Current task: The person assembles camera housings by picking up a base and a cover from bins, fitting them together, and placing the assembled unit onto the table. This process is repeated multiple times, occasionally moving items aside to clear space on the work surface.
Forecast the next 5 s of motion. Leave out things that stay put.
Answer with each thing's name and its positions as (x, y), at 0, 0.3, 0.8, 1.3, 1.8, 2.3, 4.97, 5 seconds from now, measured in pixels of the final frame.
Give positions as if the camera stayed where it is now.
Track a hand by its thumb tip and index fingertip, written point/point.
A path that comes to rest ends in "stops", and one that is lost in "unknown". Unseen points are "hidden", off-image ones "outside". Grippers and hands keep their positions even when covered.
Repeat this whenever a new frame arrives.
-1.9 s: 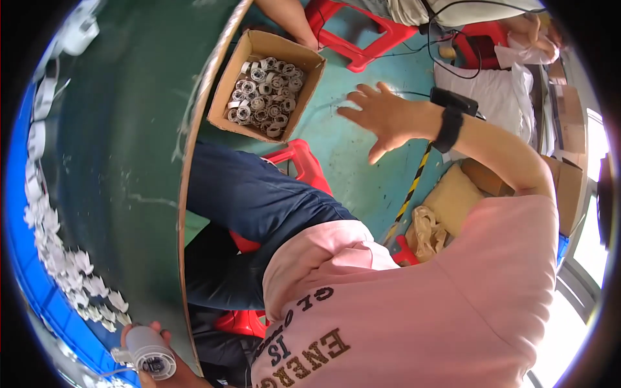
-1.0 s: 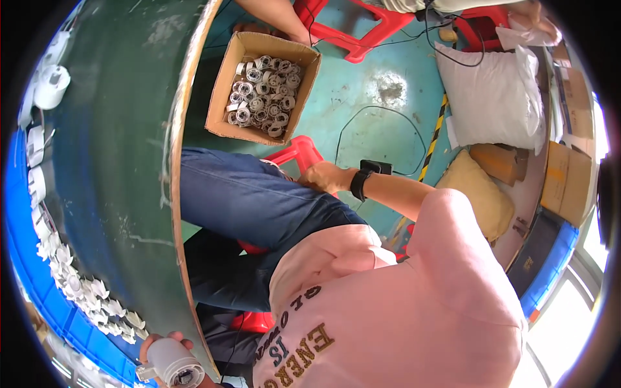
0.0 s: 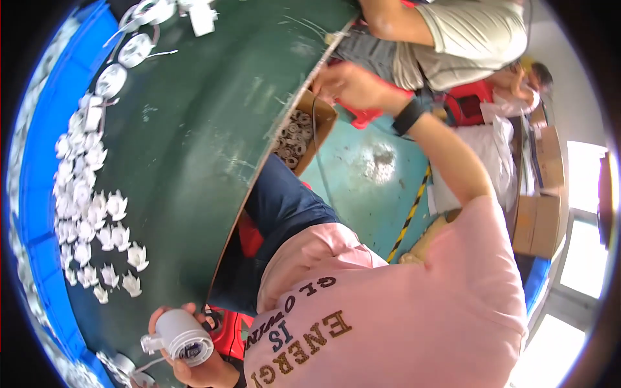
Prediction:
white cylindrical camera housing: (183, 337) (173, 342) (126, 348) (116, 365) stops
white camera base with wire: hidden hidden hidden (189, 5) (163, 90) (169, 10) (122, 320) (126, 321)
left hand: (169, 357)/(155, 308) (156, 342)/(156, 312) (126, 350)/(123, 355) (144, 340)/(119, 347) (119, 178)/(91, 171) (145, 179)/(113, 154) (104, 322)/(113, 293) (106, 323)/(115, 293)
right hand: (329, 92)/(321, 91) (297, 160)/(289, 154) (244, 256)/(231, 247) (203, 31)/(192, 20) (153, 89)/(156, 79) (176, 3)/outside (157, 320)/(104, 304) (159, 322)/(106, 306)

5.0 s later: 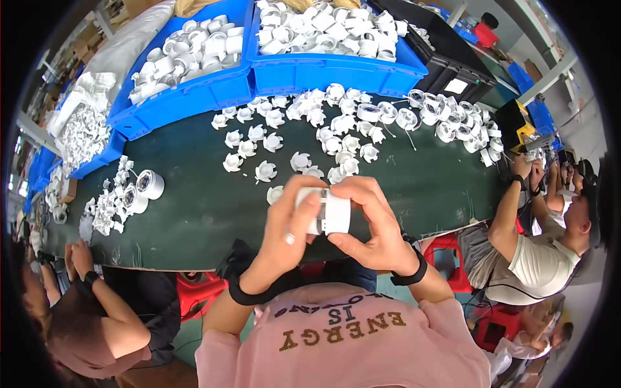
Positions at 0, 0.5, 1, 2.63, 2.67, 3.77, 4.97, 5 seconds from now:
white camera base with wire: (309, 210) (311, 229) (321, 244) (363, 153) (359, 150) hidden hidden hidden
white round camera cover: (338, 212) (332, 233) (340, 247) (343, 148) (340, 145) hidden hidden hidden
white cylindrical camera housing: hidden hidden hidden (192, 60) (206, 63) (309, 250) (181, 191) (181, 191)
white camera base with wire: (407, 118) (407, 118) (407, 118) (407, 118) (407, 118) (407, 118) (373, 148) (376, 150)
left hand: (311, 193)/(322, 194) (307, 206)/(323, 210) (317, 227)/(331, 219) (203, 67)/(185, 44) (215, 75)/(200, 47) (318, 259)/(307, 214) (350, 192)/(357, 169) (349, 187)/(356, 166)
right hand: (333, 238)/(336, 193) (325, 257)/(326, 211) (331, 267)/(331, 216) (353, 177)/(361, 132) (350, 176)/(360, 128) (329, 284)/(337, 225) (378, 155)/(390, 151) (378, 158)/(392, 154)

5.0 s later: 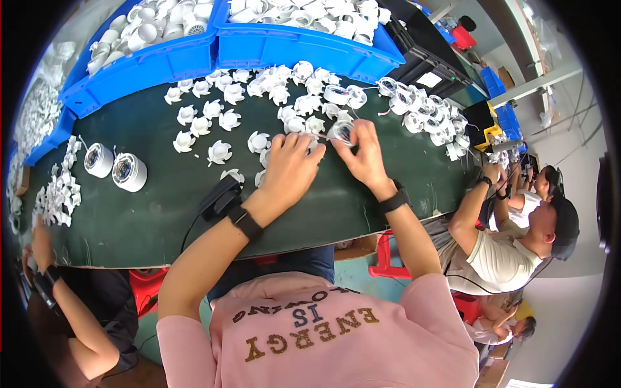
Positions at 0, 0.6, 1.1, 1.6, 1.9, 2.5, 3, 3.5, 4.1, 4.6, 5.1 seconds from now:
white camera base with wire: (343, 133) (362, 146) (363, 149) (270, 154) (248, 181) (244, 180) (248, 214) (247, 218) (246, 203) (321, 116) (329, 147)
white round camera cover: hidden hidden hidden hidden (336, 32) (272, 176) (276, 215) (277, 218) (272, 201) (302, 111) (313, 139)
left hand: (312, 169)/(321, 148) (325, 185)/(332, 173) (326, 189)/(335, 170) (270, 143)/(275, 126) (252, 173)/(266, 160) (241, 160)/(253, 151) (250, 210)/(255, 179) (251, 217)/(254, 179) (247, 197)/(257, 170) (226, 79)/(215, 38) (171, 31)/(156, 18)
right hand: (344, 141)/(359, 139) (367, 154)/(367, 132) (365, 156)/(365, 134) (325, 67)/(316, 62) (331, 29)/(340, 31) (282, 163)/(271, 151) (288, 203)/(271, 183) (277, 215)/(273, 187) (275, 192)/(269, 166) (311, 129)/(322, 91) (325, 157)/(334, 120)

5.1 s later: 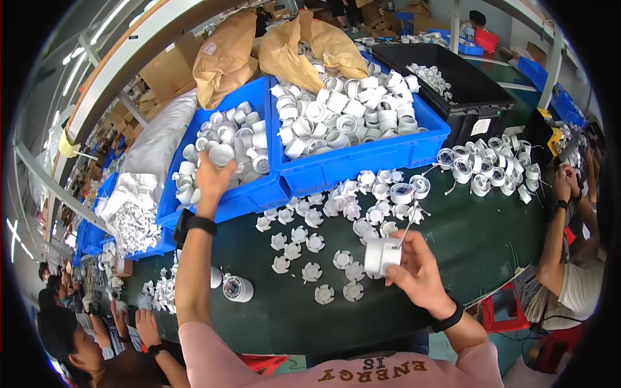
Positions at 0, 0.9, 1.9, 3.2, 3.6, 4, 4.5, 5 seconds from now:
white cylindrical camera housing: (221, 155) (352, 337) (285, 306) (235, 296) stops
white camera base with wire: (419, 186) (419, 186) (419, 186) (420, 245) (416, 249) (398, 245) (319, 344) (382, 312)
white petal-shaped plastic insert: (401, 266) (401, 266) (401, 266) (401, 266) (398, 268) (379, 271) (308, 364) (377, 343)
left hand: (236, 168)/(218, 156) (320, 334)/(347, 313) (291, 305)/(280, 289) (374, 321)/(362, 301) unknown
right hand: (385, 271)/(390, 232) (370, 363)/(370, 317) (424, 215)/(406, 193) (417, 255)/(417, 238) (413, 261)/(413, 237) (389, 267)/(388, 243) (323, 365)/(303, 321) (383, 335)/(384, 271)

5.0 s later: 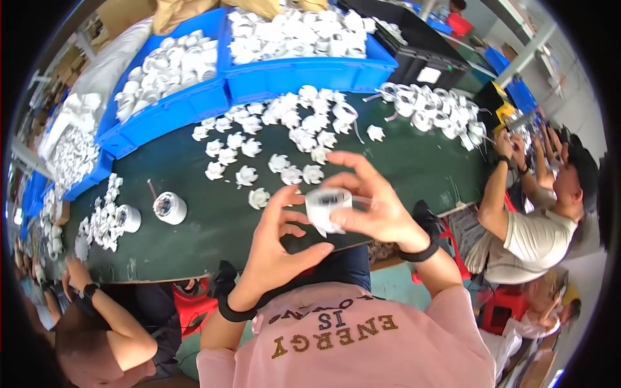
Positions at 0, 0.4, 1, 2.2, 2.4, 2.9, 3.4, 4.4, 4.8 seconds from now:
white camera base with wire: (328, 206) (268, 225) (243, 219) (272, 242) (273, 251) (279, 250) (281, 260) (286, 259) (292, 269)
white round camera cover: hidden hidden (303, 57) (300, 240) (303, 254) (313, 249) (317, 259) (316, 254) (321, 269)
white petal-shaped plastic insert: (328, 227) (280, 226) (256, 217) hidden hidden hidden hidden hidden hidden
left hand: (330, 251)/(304, 192) (297, 238)/(283, 206) (230, 203)/(256, 207) (269, 235)/(280, 214) (270, 244)/(281, 220) (275, 243)/(288, 218) (278, 255)/(290, 229) (282, 255)/(291, 226) (294, 272)/(297, 233)
right hand: (333, 225)/(329, 159) (291, 150)/(279, 133) (310, 54)/(310, 62) (293, 257)/(281, 210) (299, 273)/(291, 234) (313, 269)/(298, 222) (316, 284)/(301, 241) (315, 282)/(295, 222) (320, 296)/(293, 234)

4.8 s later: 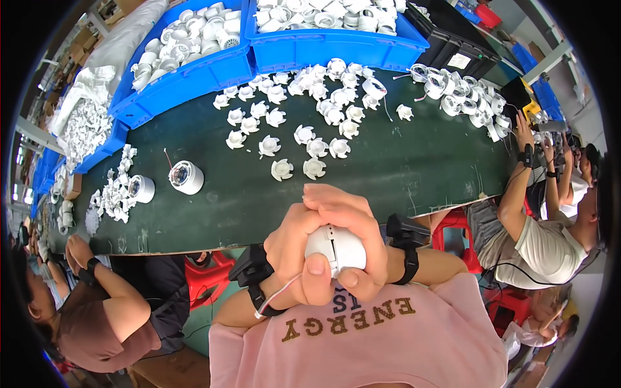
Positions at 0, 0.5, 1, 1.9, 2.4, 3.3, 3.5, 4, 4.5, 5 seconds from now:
white camera base with wire: (320, 248) (312, 222) (314, 216) (369, 161) (348, 163) (379, 175) (379, 164) hidden hidden hidden
white round camera cover: (349, 250) (342, 217) (342, 216) (354, 154) (331, 157) (362, 171) (361, 160) hidden hidden hidden
white cylindrical camera housing: hidden hidden hidden hidden hidden (224, 38) (246, 43) (317, 187) (316, 207) (214, 191)
left hand: (321, 251)/(326, 209) (305, 209)/(319, 181) (305, 205)/(323, 181) (233, 35)/(214, 43) (237, 43)/(221, 53) (230, 48)/(214, 33) (245, 59)/(241, 29) (305, 194)/(303, 146) (305, 202)/(307, 175) (217, 187)/(210, 176)
right hand: (346, 279)/(323, 210) (343, 241)/(315, 171) (341, 233)/(323, 162) (350, 176)/(358, 140) (341, 182)/(338, 139) (376, 188)/(377, 152) (379, 177)/(380, 143) (336, 217)/(342, 153) (330, 240)/(326, 177) (433, 109)/(445, 98)

